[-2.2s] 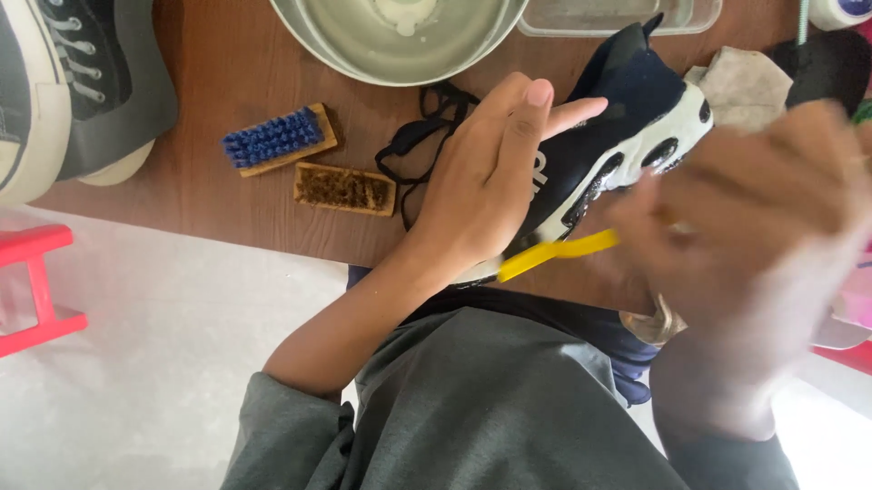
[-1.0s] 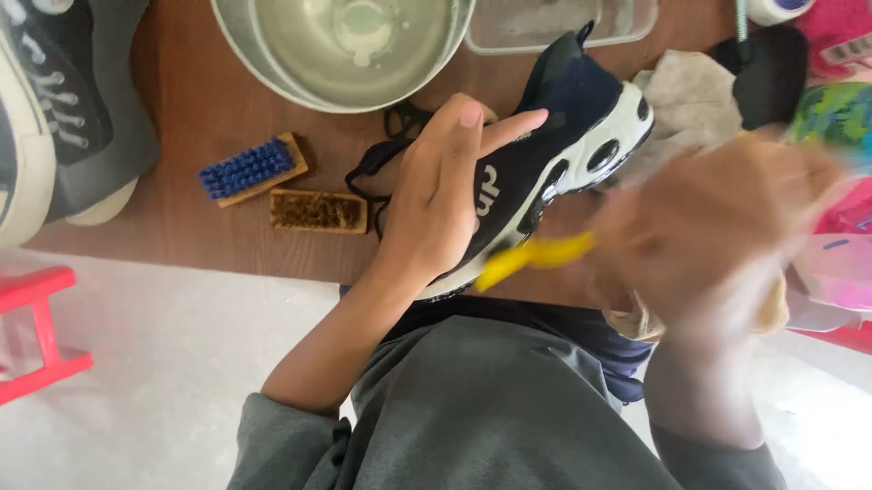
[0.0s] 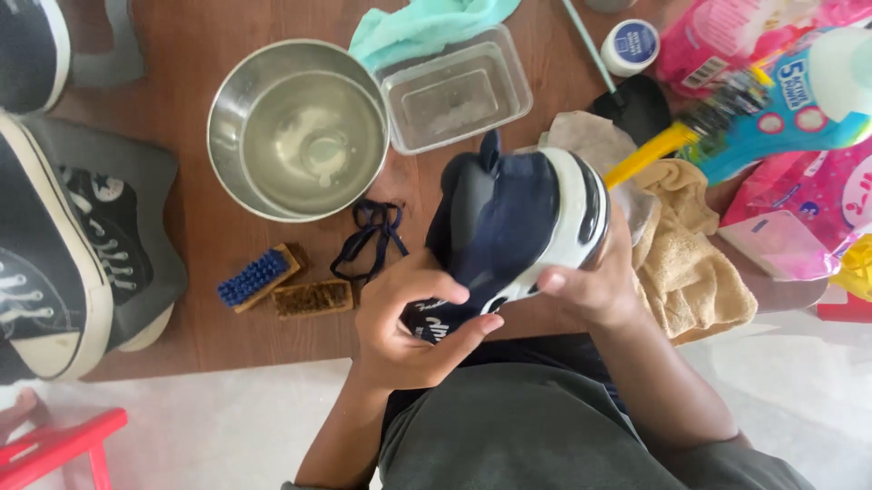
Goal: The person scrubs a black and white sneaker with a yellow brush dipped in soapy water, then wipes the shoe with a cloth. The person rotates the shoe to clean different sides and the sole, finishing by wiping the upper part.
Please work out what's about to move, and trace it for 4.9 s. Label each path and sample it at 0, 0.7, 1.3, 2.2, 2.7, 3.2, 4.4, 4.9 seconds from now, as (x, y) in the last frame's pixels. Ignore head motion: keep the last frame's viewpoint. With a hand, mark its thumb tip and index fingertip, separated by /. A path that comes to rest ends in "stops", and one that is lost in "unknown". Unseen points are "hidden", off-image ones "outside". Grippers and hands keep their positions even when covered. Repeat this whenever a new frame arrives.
black and white sneaker: (511, 238) (622, 248) (475, 226) (473, 243) (470, 239) (472, 241) (416, 250) (404, 240)
yellow-handled brush: (661, 146) (790, 418) (589, 416) (475, 326) (525, 261) (481, 325) (354, 158) (357, 138)
left hand: (495, 317)/(459, 299) (488, 366)/(454, 240) (419, 328)/(413, 247) (417, 302)/(429, 261) (408, 288)/(426, 256) (406, 288)/(426, 260) (355, 274)/(341, 197) (347, 270)/(342, 195)
right hand: (535, 280)/(551, 173) (611, 340)/(735, 270) (511, 361)/(560, 336) (516, 264)/(541, 283) (572, 215)/(592, 251) (519, 251)/(547, 282) (392, 142)/(392, 150) (388, 123)/(398, 129)

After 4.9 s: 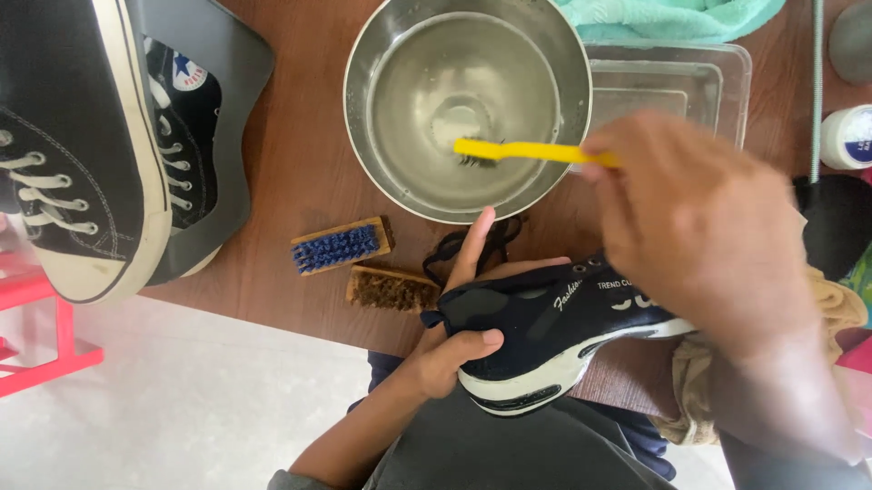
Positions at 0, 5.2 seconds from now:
black and white sneaker: (572, 316) (644, 310)
yellow-handled brush: (545, 151) (636, 405)
left hand: (498, 333)/(490, 209) (551, 338)/(543, 324)
right hand: (599, 153)/(607, 165) (714, 348)/(698, 376)

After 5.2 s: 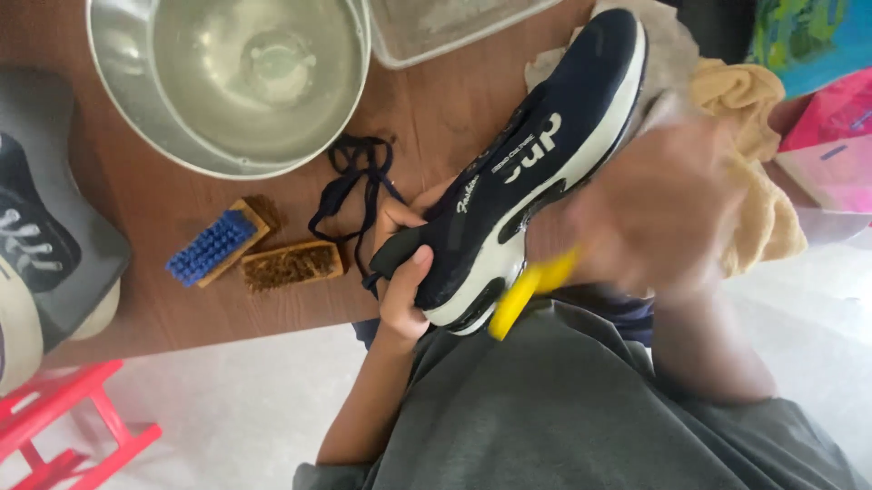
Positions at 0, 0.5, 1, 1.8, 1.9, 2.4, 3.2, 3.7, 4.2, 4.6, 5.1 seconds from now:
black and white sneaker: (518, 177) (519, 187) (530, 188) (496, 192) (497, 194) (497, 227) (489, 219) (512, 232) (541, 228) (536, 221) (522, 188)
yellow-handled brush: (545, 276) (578, 222) (515, 317) (651, 204) (645, 214) (575, 233) (588, 215) (683, 46) outside outside outside
left hand: (430, 244)/(429, 234) (386, 251)/(440, 238) (399, 259)/(440, 238) (366, 241)/(425, 223) (364, 240)/(440, 219) (364, 271)/(409, 281) (354, 275)/(407, 279) (354, 305)/(416, 281) (340, 335)/(418, 209) (591, 255)/outside (555, 189)/(534, 34)
right hand: (592, 185)/(602, 222) (702, 116)/(709, 174) (553, 237)/(587, 277) (741, 157)/(752, 199) (750, 169)/(754, 215) (663, 135)/(673, 194) (678, 110)/(703, 170) (684, 102)/(646, 126) (623, 141)/(622, 62) (614, 80)/(614, 37) outside

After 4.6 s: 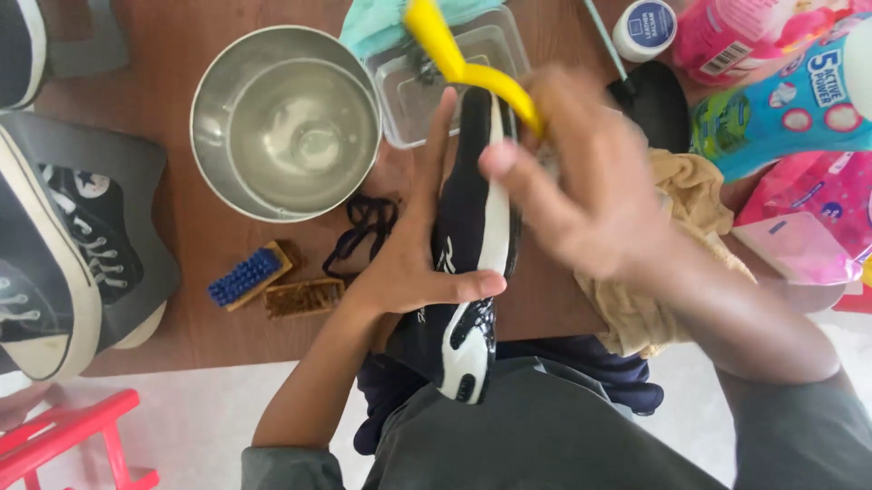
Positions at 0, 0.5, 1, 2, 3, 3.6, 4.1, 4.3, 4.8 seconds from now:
black and white sneaker: (470, 252) (477, 235) (481, 238) (484, 245) (479, 248) (485, 247) (489, 240) stops
yellow-handled brush: (484, 78) (578, 77) (598, 92) (560, 134) (544, 214) (555, 179) (571, 124) (561, 155) (570, 105)
left hand: (507, 277)/(441, 98) (495, 233)/(493, 127) (501, 233)/(504, 145) (496, 199)/(510, 144) (488, 191)/(493, 132) (502, 199)/(515, 142) (502, 192)/(516, 142) stops
right hand: (498, 155)/(521, 131) outside/(692, 45) (608, 15)/(691, 48) (545, 74)/(625, 83) (591, 147)/(613, 165) (530, 82)/(617, 119) (573, 54)/(605, 76) (557, 71)/(614, 72) (580, 46)/(611, 46)

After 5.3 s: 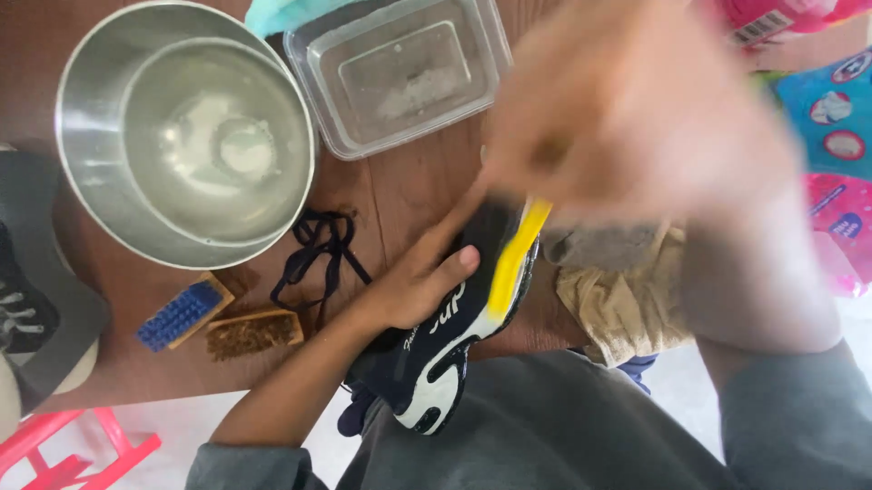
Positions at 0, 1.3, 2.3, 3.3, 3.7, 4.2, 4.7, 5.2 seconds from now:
black and white sneaker: (456, 299) (453, 311) (444, 326) (445, 321) (431, 345) (443, 306) (444, 313) (450, 305)
yellow-handled brush: (525, 238) (511, 315) (534, 304) (515, 308) (467, 352) (473, 343) (441, 370) (511, 333)
left hand: (474, 251)/(501, 180) (477, 251)/(491, 158) (470, 252)/(489, 182) (476, 250)/(490, 172) (464, 252)/(488, 172) (461, 248)/(482, 153) stops
right hand: (537, 113)/(589, 150) (443, 274)/(529, 303) (493, 181)/(560, 227) (518, 172)/(577, 219) (456, 203)/(522, 271) (456, 251)/(553, 309) (466, 291)/(531, 320) (548, 232)/(593, 307)

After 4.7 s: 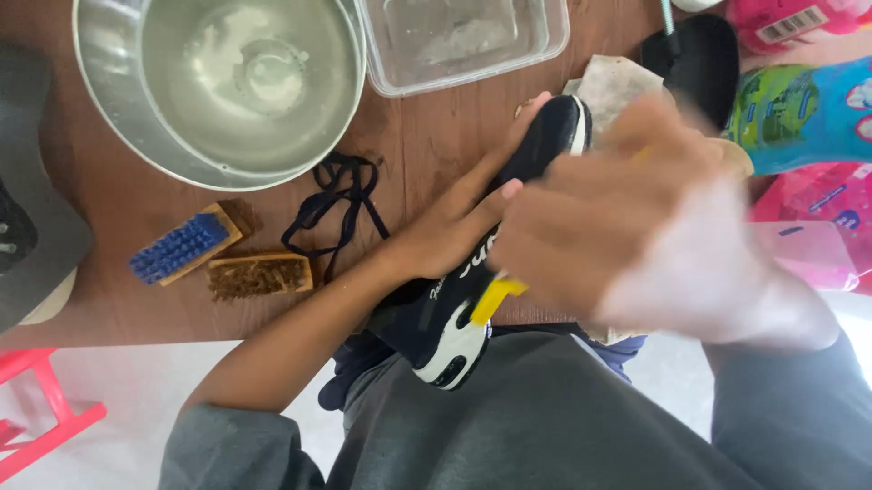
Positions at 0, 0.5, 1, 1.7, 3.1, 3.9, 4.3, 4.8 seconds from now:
black and white sneaker: (480, 256) (487, 248) (482, 270) (359, 316) (474, 258) (412, 249) (389, 241) (317, 270)
yellow-handled brush: (501, 290) (563, 269) (568, 185) (495, 200) (552, 250) stops
grey cloth: (616, 90) (616, 90) (616, 90) (616, 90) (740, 244) (593, 323) (533, 300) (526, 306)
left hand: (523, 182)/(538, 97) (515, 183)/(534, 97) (524, 238)/(534, 128) (358, 349)/(350, 226) (457, 266)/(475, 175) (442, 266)/(353, 170) (412, 261)/(345, 187) (288, 299)/(309, 184)
right hand: (538, 209)/(596, 248) (617, 166)/(654, 243) (583, 198)/(658, 170) (564, 257)/(537, 204) (691, 243)/(634, 209) (567, 399)/(585, 403) (521, 381)/(509, 353) (514, 405)/(520, 391)

